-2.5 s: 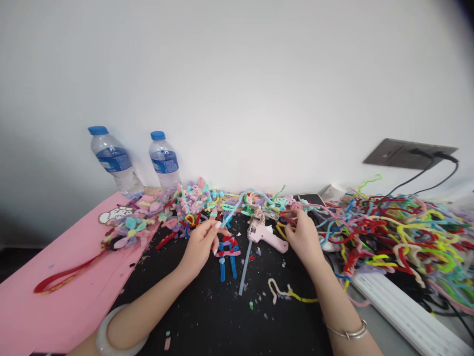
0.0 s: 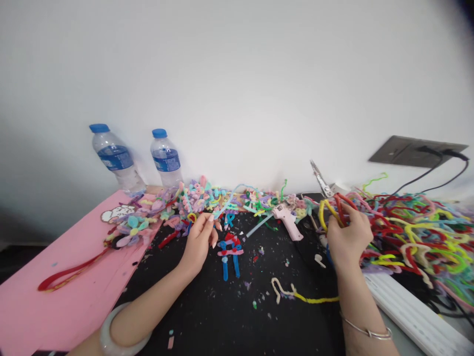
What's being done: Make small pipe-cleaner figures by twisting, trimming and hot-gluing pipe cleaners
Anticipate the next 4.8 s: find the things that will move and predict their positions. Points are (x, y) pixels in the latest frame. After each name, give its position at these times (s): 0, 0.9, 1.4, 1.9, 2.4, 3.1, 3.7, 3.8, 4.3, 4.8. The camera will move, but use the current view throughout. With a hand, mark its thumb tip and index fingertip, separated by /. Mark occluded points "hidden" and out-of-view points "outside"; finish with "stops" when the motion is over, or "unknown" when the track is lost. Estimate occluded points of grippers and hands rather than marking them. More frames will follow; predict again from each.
red and yellow handled scissors: (329, 196) (253, 240) (247, 244) (245, 244) (244, 243) (252, 233) (280, 276) (280, 277) (260, 280) (260, 280)
long light blue pipe cleaner: (235, 192) (226, 175) (239, 205) (237, 199) (236, 197) hidden hidden hidden hidden hidden
small light blue pipe cleaner coil: hidden hidden hidden hidden hidden (206, 218) (207, 215) (208, 215) (209, 215) (220, 222)
left hand: (214, 218)/(216, 226) (211, 216)/(215, 224) (220, 223)/(219, 236) (220, 225)/(219, 238) (219, 224)/(218, 237) (210, 216)/(212, 227) (209, 215)/(211, 224) (209, 215)/(211, 224) (210, 216)/(212, 226) (223, 222)/(223, 232)
right hand: (334, 216)/(338, 203) (258, 254)/(261, 246) (248, 258)/(259, 255) (244, 259)/(257, 257) (240, 257)/(256, 256) (251, 243)/(263, 242) (308, 274)/(286, 267) (306, 275)/(285, 268) (290, 229)/(293, 217) (289, 225)/(298, 212)

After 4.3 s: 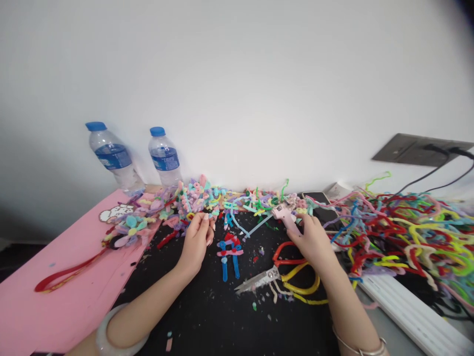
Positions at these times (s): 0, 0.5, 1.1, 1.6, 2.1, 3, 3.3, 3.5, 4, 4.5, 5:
pink hot glue gun: (286, 217) (292, 213) (337, 206) (264, 252) (254, 255) (253, 256) (252, 256) (252, 256) (256, 252) (251, 254) (260, 247)
small light blue pipe cleaner coil: (208, 216) (220, 222) stops
left hand: (209, 216)/(211, 226) (223, 223)/(223, 233) stops
right hand: (291, 229)/(295, 217) (291, 226)/(300, 212) (317, 212)/(320, 210) (264, 267)/(270, 270) (254, 268)/(262, 275) (255, 267)/(265, 276) (254, 268)/(266, 278) (255, 267)/(267, 277) (257, 264)/(270, 279) (254, 267)/(267, 280) (257, 258)/(258, 268)

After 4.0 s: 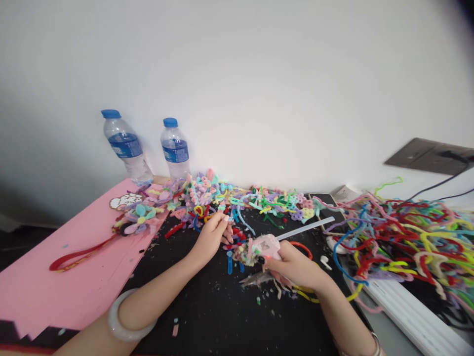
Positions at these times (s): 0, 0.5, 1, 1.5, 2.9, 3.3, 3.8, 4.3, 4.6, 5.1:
pink hot glue gun: (264, 248) (260, 249) (269, 243) (263, 249) (291, 221) stops
small light blue pipe cleaner coil: (227, 217) (226, 216) (227, 217) (226, 216) (229, 237) (231, 253) (230, 255) (230, 256) stops
left hand: (232, 217)/(230, 226) (232, 217)/(230, 227) (232, 217)/(229, 227) (231, 217)/(229, 226) (229, 234)/(224, 246) (229, 254)/(226, 263) (229, 256)/(225, 262) (225, 253)/(222, 260) (227, 257)/(227, 258) (229, 261)/(231, 261)
right hand: (264, 260)/(277, 275) (261, 262)/(273, 276) (265, 254)/(265, 263) (262, 260)/(267, 270) (280, 227)/(282, 244) stops

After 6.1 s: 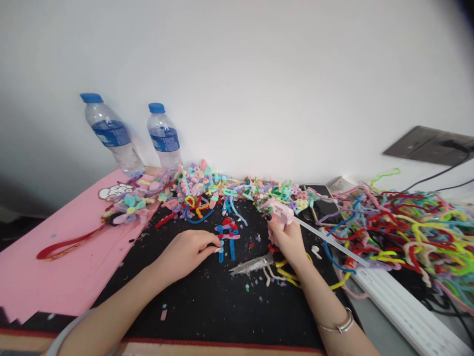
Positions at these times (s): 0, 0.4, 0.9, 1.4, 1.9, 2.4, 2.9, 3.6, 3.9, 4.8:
pink hot glue gun: (281, 212) (281, 212) (281, 212) (273, 216) (265, 220) (260, 226) (266, 225) stops
long light blue pipe cleaner: hidden hidden hidden hidden hidden (240, 184) (256, 234) (254, 239) (266, 258) (263, 243)
left hand: (217, 247)/(221, 249) (218, 249)/(221, 253) (219, 249)/(222, 253) (221, 246)/(223, 246) (220, 207)/(223, 200) (240, 187)/(243, 185) (241, 208)/(237, 217) (238, 220)/(232, 222) (242, 228)/(239, 229) (237, 233)/(242, 233)

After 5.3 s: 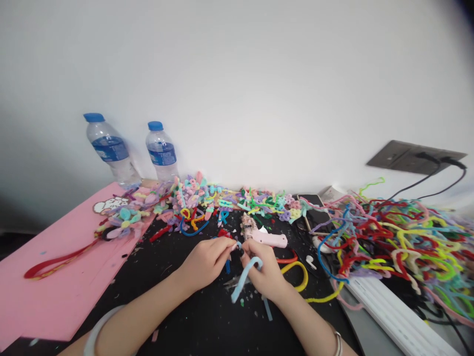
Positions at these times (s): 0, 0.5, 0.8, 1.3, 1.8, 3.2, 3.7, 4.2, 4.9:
long light blue pipe cleaner: (250, 264) (260, 262) (261, 259) (261, 258) (262, 257) (269, 255) (269, 254) (272, 255) (268, 252)
left hand: (231, 248)/(237, 248) (233, 245)/(240, 248) (235, 244)/(231, 261) (236, 243)/(229, 257) (237, 247)/(229, 261) (235, 242)/(229, 260) (238, 245)/(227, 263) (234, 241)/(227, 259) (237, 245)/(231, 262)

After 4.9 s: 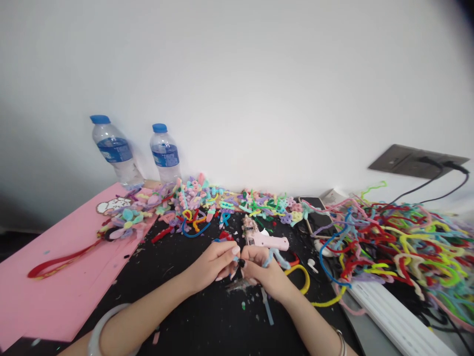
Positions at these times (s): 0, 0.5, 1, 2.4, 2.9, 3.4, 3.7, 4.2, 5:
long light blue pipe cleaner: (270, 255) (269, 252) (269, 251) (261, 247) (260, 243) (261, 233) (256, 229) (260, 227) (248, 223)
left hand: (239, 247)/(233, 265) (242, 251)/(229, 266) (239, 249)/(229, 266) (238, 247)/(230, 265) (239, 250)/(228, 267) (239, 250)/(235, 262) (239, 251)/(230, 268) (239, 252)/(237, 265) (237, 243)/(241, 252)
right hand: (239, 263)/(245, 272) (240, 262)/(245, 270) (240, 262)/(245, 270) (243, 259)/(246, 267) (242, 259)/(245, 271) (243, 255)/(248, 267) (243, 254)/(248, 268) (246, 248)/(250, 269) (262, 245)/(263, 257)

